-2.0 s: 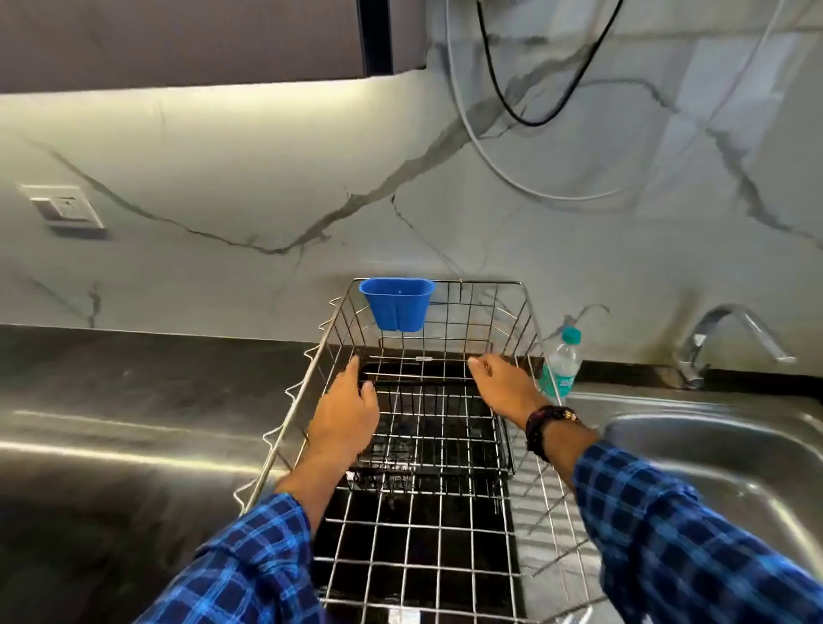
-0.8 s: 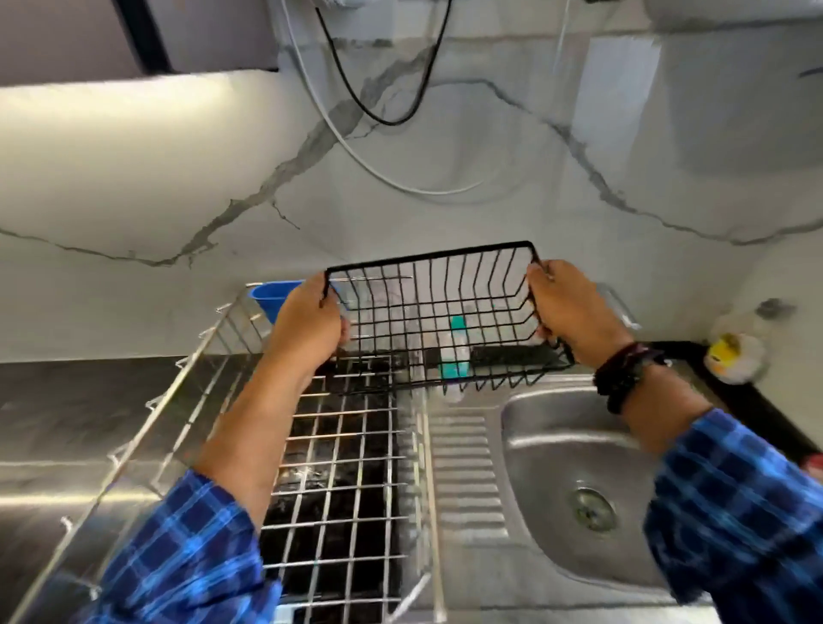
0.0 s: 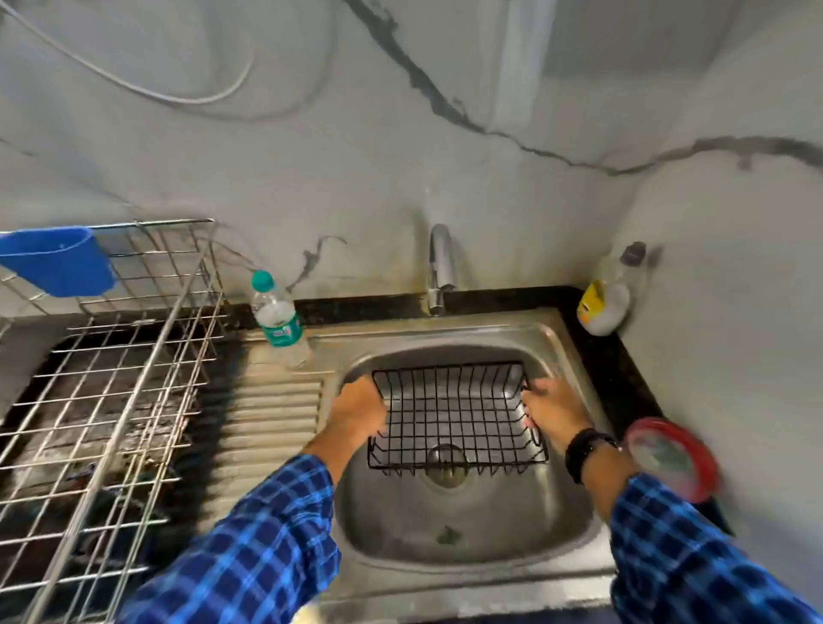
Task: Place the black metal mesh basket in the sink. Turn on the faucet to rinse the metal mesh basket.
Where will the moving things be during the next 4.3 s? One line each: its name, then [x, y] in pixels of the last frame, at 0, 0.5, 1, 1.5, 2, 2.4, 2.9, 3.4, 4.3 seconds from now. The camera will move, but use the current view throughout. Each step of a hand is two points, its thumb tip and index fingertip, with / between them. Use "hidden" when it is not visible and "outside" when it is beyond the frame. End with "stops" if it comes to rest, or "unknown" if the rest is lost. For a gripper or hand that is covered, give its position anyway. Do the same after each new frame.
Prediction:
black wire mesh basket: [454, 418] [452, 431] [450, 418] [450, 418] [450, 418] [458, 422] [478, 378] [489, 373] [485, 345]
left hand: [381, 420]/[371, 407] [384, 430]/[384, 410] [407, 365]/[403, 329] [428, 299]/[423, 299] [393, 356]/[397, 354] [392, 408]/[406, 429] [401, 358]/[419, 366] [407, 348]/[427, 354] [396, 335]/[411, 334]
right hand: [528, 395]/[521, 404] [513, 418]/[510, 413] [503, 440]/[507, 414] [530, 465]/[520, 449] [522, 465]/[512, 457] [478, 434]/[481, 414] [407, 375]/[434, 344] [419, 345]/[416, 359] [456, 335]/[440, 351]

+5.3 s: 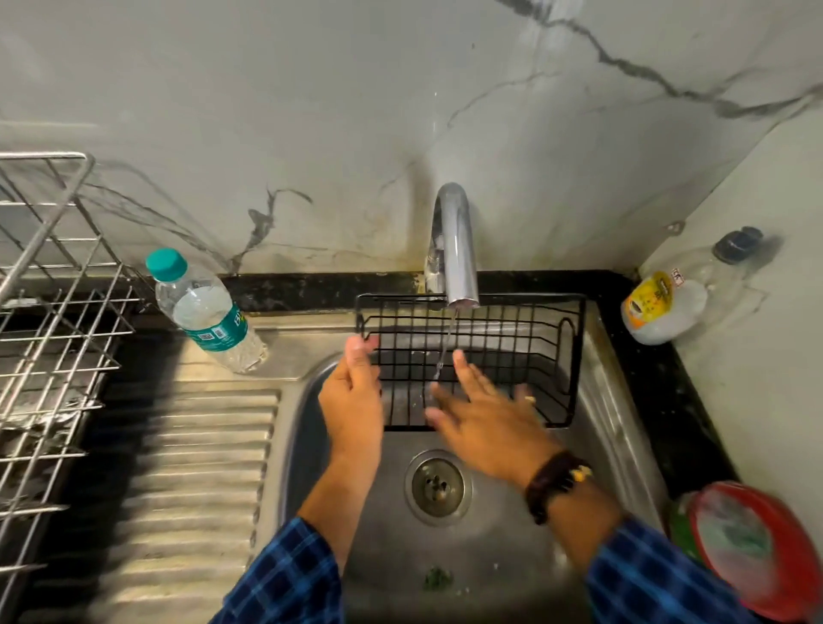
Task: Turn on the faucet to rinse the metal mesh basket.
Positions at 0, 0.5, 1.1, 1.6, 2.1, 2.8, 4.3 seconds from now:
black wire mesh basket: [471, 362] [466, 337] [492, 399] [497, 412] [474, 383] [467, 397] [476, 401]
left hand: [354, 338]/[379, 339] [332, 332]/[354, 317] [361, 351]/[392, 356] [368, 368]/[402, 383] [356, 366]/[390, 371] [346, 364]/[386, 373] [378, 381]/[379, 356]
right hand: [432, 405]/[434, 375] [413, 407]/[418, 366] [458, 330]/[443, 354] [448, 346]/[440, 349] [447, 301]/[455, 333] [499, 339]/[527, 380] [369, 376]/[359, 340]

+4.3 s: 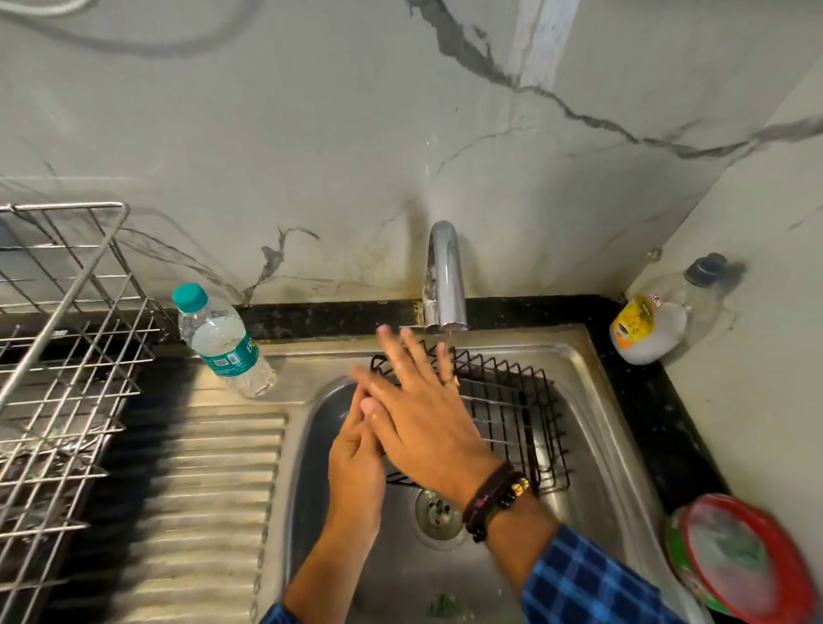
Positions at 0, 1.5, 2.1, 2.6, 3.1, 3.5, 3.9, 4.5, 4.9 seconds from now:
black wire mesh basket: [471, 418] [427, 407] [413, 411] [454, 410] [425, 395] [422, 390] [397, 406] [446, 384] [442, 378]
left hand: [379, 401]/[380, 378] [311, 390]/[326, 365] [367, 383]/[324, 351] [397, 340]/[430, 380] [373, 362]/[401, 395] [372, 400]/[385, 399] [331, 416]/[348, 407] [391, 371]/[385, 387] [355, 373]/[354, 413]
right hand: [370, 395]/[361, 363] [508, 345]/[500, 365] [462, 324]/[473, 349] [423, 347]/[428, 353] [468, 356]/[494, 323] [489, 336]/[475, 343] [448, 374]/[433, 374] [400, 415]/[415, 371] [517, 341]/[552, 322]

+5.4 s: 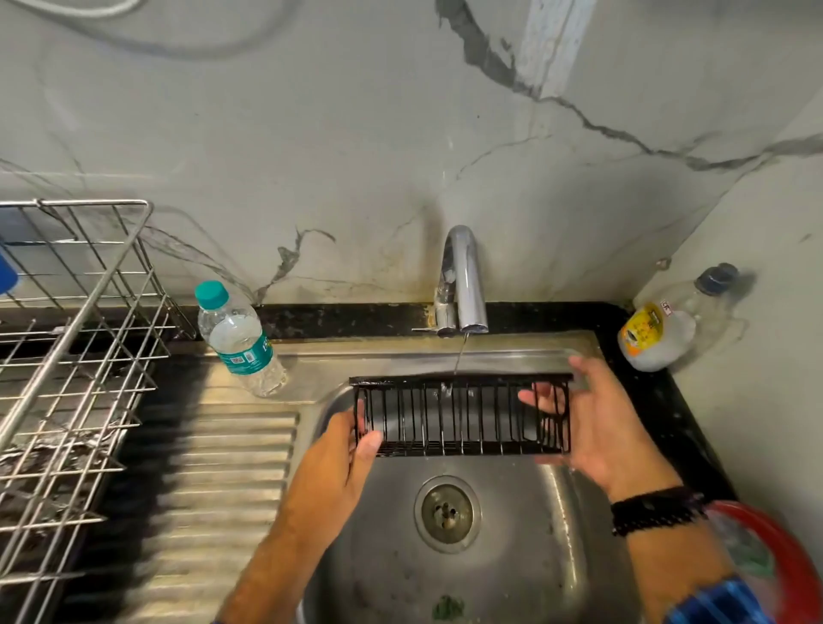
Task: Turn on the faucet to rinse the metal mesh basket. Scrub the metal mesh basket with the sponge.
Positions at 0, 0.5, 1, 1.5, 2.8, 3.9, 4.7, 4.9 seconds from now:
black wire mesh basket: [460, 414] [456, 370] [488, 382] [507, 414] [466, 394] [457, 422] [515, 451] [543, 464]
green scrub sponge: [750, 553] [750, 553] [750, 553] [750, 553] [750, 553] [736, 557] [596, 467] [496, 438]
left hand: [372, 431]/[369, 421] [337, 360]/[383, 385] [391, 414]/[404, 387] [413, 446]/[424, 426] [382, 454]/[381, 429] [367, 483]/[369, 465] [416, 489]/[397, 454] [438, 509]/[440, 465]
right hand: [562, 358]/[531, 385] [560, 392]/[548, 388] [544, 379]/[601, 367] [448, 369]/[437, 366] [507, 420]/[506, 423] [724, 555]/[714, 561] [575, 466]/[570, 436] [493, 418]/[493, 421]

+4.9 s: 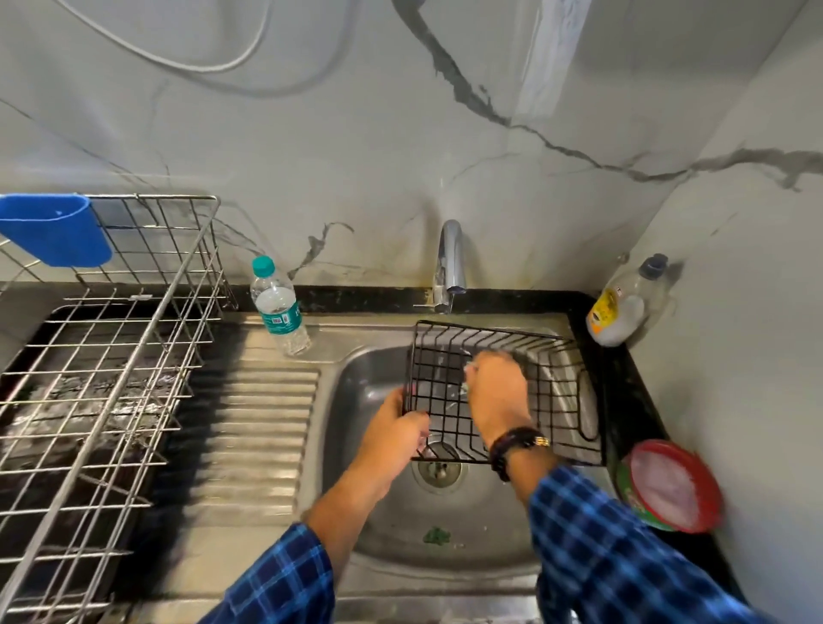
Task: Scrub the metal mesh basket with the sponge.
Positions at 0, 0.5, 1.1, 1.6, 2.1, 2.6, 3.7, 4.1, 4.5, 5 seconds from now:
black wire mesh basket: [504, 394] [500, 386] [498, 384] [488, 361] [489, 367] [480, 355] [490, 356] [486, 358] [484, 362] [489, 348]
green scrub sponge: [471, 376] [516, 367] [509, 361] [501, 368] [494, 376] [486, 383] [435, 385] [436, 337] [492, 314] [487, 305]
left hand: [425, 424]/[428, 395] [421, 418]/[425, 383] [425, 413]/[427, 373] [417, 398]/[414, 355] [420, 399]/[416, 366] [413, 380]/[409, 350] [421, 361]/[416, 362] [433, 412]/[435, 388] [430, 426]/[431, 403] [436, 414]/[441, 396]
right hand: [470, 364]/[471, 369] [522, 361]/[523, 365] [510, 356]/[509, 358] [489, 387]/[488, 386] [491, 391]/[487, 392] [495, 380]/[491, 377] [432, 392]/[424, 399] [434, 338]/[435, 341] [501, 310]/[497, 306] [492, 307]/[492, 300]

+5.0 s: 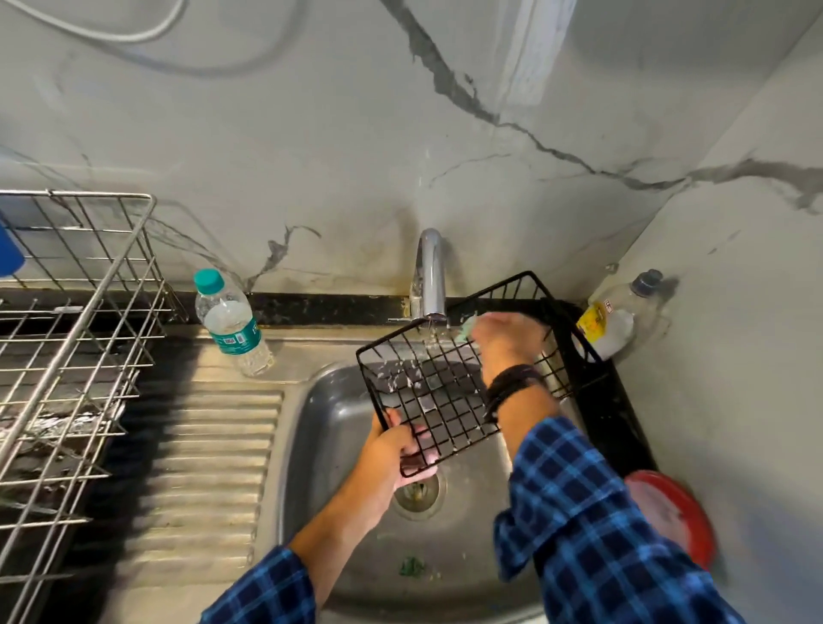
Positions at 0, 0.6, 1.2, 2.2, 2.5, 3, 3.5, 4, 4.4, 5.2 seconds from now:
black wire mesh basket: [472, 374] [493, 372] [512, 366] [480, 371] [504, 390] [460, 378] [393, 387] [400, 386] [379, 379] [389, 387]
green scrub sponge: [471, 327] [403, 359] hidden [443, 435] [413, 377] [505, 376] [441, 369] [439, 398] [428, 414] hidden
left hand: [412, 449]/[418, 429] [417, 436]/[418, 413] [425, 441]/[435, 391] [407, 420]/[410, 388] [417, 410]/[426, 395] [379, 404]/[380, 371] [356, 417]/[340, 378] [362, 422]/[348, 385] [342, 418]/[318, 395] [348, 433]/[338, 400]
right hand: [475, 326]/[475, 320] [407, 359]/[403, 357] [403, 344]/[399, 346] [442, 402]/[438, 398] [411, 360]/[408, 365] [525, 361]/[517, 359] [457, 382]/[447, 378] [456, 392]/[450, 386] [435, 413]/[435, 418] [445, 408]/[436, 409]

